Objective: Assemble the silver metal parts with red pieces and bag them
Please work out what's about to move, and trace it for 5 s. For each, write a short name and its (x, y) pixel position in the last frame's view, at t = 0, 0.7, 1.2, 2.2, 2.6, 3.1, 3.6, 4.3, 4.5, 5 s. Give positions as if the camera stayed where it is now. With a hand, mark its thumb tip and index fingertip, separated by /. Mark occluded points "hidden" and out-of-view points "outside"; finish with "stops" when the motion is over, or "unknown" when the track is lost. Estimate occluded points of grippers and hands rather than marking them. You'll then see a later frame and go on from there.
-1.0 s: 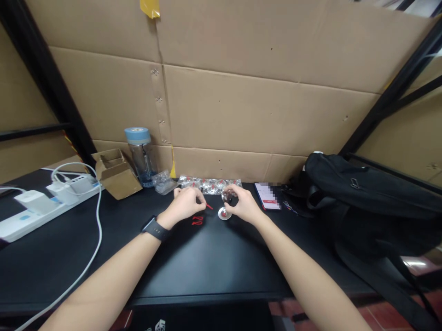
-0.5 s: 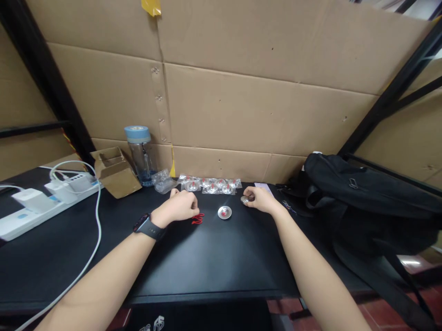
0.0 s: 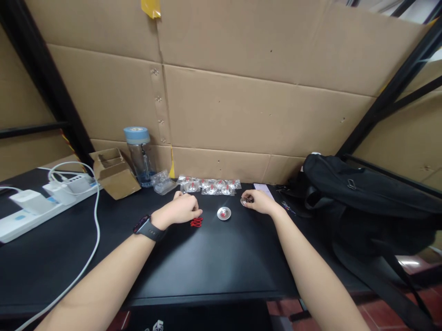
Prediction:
silver metal disc: (224, 213) (223, 213) (222, 215) (247, 202) (246, 203) (248, 205) (248, 206) hidden hidden hidden
small red piece: (223, 215) (222, 218) (217, 215) (197, 217) (198, 219) hidden hidden hidden hidden hidden
clear plastic bag: (209, 188) (209, 188) (209, 188) (209, 188) (209, 188) (209, 188) (211, 195) (214, 197) (217, 203) (219, 206)
silver metal disc: hidden hidden hidden hidden hidden hidden (212, 195) (215, 197) (217, 205) (219, 203)
left hand: (202, 211)/(193, 218) (215, 209)/(216, 211) (216, 210)/(215, 212) (191, 211)/(199, 217) (194, 208)/(202, 212) (207, 201)/(212, 193) (205, 201)/(210, 194) (209, 202)/(209, 201) (212, 205)/(212, 207) (213, 209)/(214, 195)
right hand: (245, 204)/(243, 201) (224, 213)/(221, 213) (222, 215)/(219, 217) (252, 202)/(246, 198) (246, 207)/(244, 202) (247, 206)/(247, 203) (248, 208)/(248, 204) (229, 203)/(225, 197) (221, 210)/(218, 202) (227, 197)/(225, 201)

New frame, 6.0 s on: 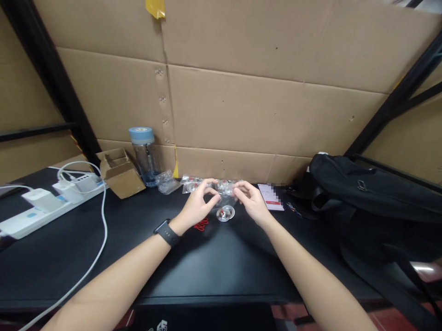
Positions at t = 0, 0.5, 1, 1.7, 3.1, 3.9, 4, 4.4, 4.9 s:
clear plastic bag: (225, 191) (228, 192) (223, 210) (218, 181) (167, 183) (172, 188) (170, 186) (185, 179) (223, 188)
left hand: (220, 196)/(219, 184) (220, 198)/(222, 198) (217, 201)/(226, 195) (211, 188)/(209, 177) (161, 183)/(169, 178) (168, 184)/(166, 176) (162, 181)/(161, 174) (188, 175)/(187, 169) (204, 182)/(202, 174)
right hand: (235, 190)/(234, 191) (235, 193)/(237, 184) (237, 195)/(231, 191) (232, 195)/(229, 180) (231, 205)/(225, 196) (229, 208)/(224, 202) (229, 208)/(224, 202) (226, 206)/(221, 199) (233, 193)/(240, 178)

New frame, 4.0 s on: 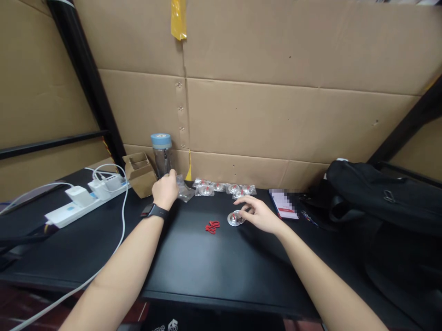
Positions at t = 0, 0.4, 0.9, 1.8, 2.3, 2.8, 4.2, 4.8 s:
clear plastic bag: (184, 189) (199, 183) (236, 193) (179, 180) (176, 184) (179, 187) (180, 182) (180, 182)
silver metal disc: (235, 218) (235, 218) (235, 218) (235, 218) (235, 218) (235, 218) (236, 218) (238, 206)
small red piece: hidden hidden hidden hidden hidden hidden (233, 216) (239, 208)
left hand: (177, 184)/(176, 178) (202, 180)/(201, 173) (217, 186)/(214, 179) (178, 182)/(174, 179) (175, 182)/(169, 182) (178, 187)/(170, 186) (200, 194)/(201, 186) (234, 210)/(234, 211)
right hand: (241, 213)/(235, 207) (238, 211)/(233, 204) (244, 199)/(251, 184) (244, 203)/(244, 188) (244, 205)/(241, 191) (243, 205)/(240, 195) (236, 227)/(229, 213) (236, 218)/(233, 200)

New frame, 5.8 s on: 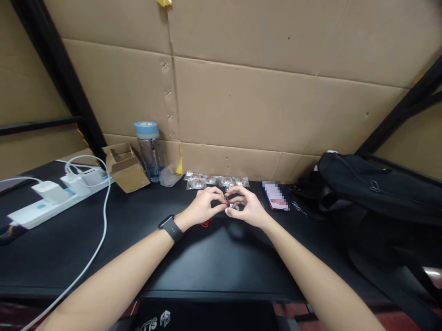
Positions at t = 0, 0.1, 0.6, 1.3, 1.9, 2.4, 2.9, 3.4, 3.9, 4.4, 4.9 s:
silver metal disc: (232, 200) (232, 199) (256, 200) (256, 202) hidden hidden hidden hidden hidden hidden hidden
silver metal disc: (231, 211) (231, 211) (231, 211) (231, 211) (230, 210) (244, 200) (256, 204) (256, 205) (254, 204) (254, 204) (245, 197)
small red piece: (225, 202) (226, 203) (210, 214) (208, 216) hidden hidden hidden hidden hidden hidden hidden
small red piece: (231, 211) (231, 211) (231, 211) (231, 211) (227, 214) (211, 216) (209, 219) hidden hidden hidden hidden
left hand: (227, 206)/(226, 207) (226, 207)/(225, 207) (209, 214)/(208, 215) (211, 209)/(210, 210) (223, 211)/(225, 211) (212, 214)/(210, 214) (208, 216)/(207, 214) (203, 199)/(203, 199) (199, 193)/(203, 181) (199, 192)/(202, 184) (200, 194)/(201, 190)
right hand: (229, 211)/(228, 194) (230, 213)/(227, 197) (258, 207)/(251, 197) (252, 211)/(244, 199) (228, 210)/(225, 209) (247, 200)/(245, 201) (259, 198)/(256, 195) (258, 207)/(254, 202) (259, 207)/(251, 202) (259, 207)/(252, 204) (246, 200)/(245, 199)

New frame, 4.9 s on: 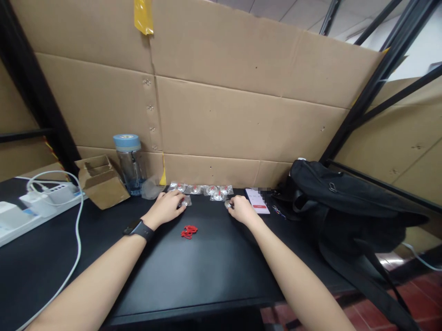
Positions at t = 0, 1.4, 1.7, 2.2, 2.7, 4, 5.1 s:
clear plastic bag: (218, 195) (210, 208) (209, 210) (217, 211) (216, 201) (206, 193) (209, 203)
silver metal disc with red piece: hidden (207, 203) (206, 207) (215, 206) (221, 223) stops
silver metal disc with red piece: hidden (209, 206) (208, 208) (217, 210) (230, 238) stops
left hand: (185, 205)/(186, 200) (204, 198)/(202, 200) (201, 199)/(200, 202) (208, 208)/(209, 208) (208, 206)/(209, 204) (198, 204)/(207, 203) (202, 201)/(199, 188)
right hand: (230, 207)/(230, 207) (216, 208)/(221, 200) (216, 209)/(218, 201) (219, 199)/(216, 198) (223, 196)/(219, 195) (216, 202)/(217, 195) (214, 208)/(216, 194)

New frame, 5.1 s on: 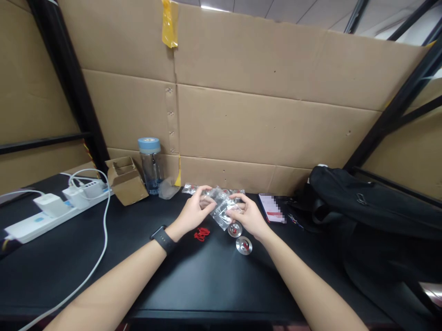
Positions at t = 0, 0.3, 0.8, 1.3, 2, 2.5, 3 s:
clear plastic bag: (222, 207) (223, 207) (219, 213) (215, 212) (224, 211) (188, 179) (171, 191)
left hand: (216, 205)/(213, 191) (217, 204)/(211, 192) (218, 209)/(212, 196) (212, 203)/(209, 197) (216, 214)/(224, 206) (183, 183)/(185, 182) (168, 199)/(167, 198)
right hand: (228, 212)/(230, 199) (227, 213)/(225, 208) (226, 214)/(223, 204) (228, 213)/(225, 212) (227, 213)/(222, 204) (228, 216)/(224, 199) (229, 217)/(224, 203)

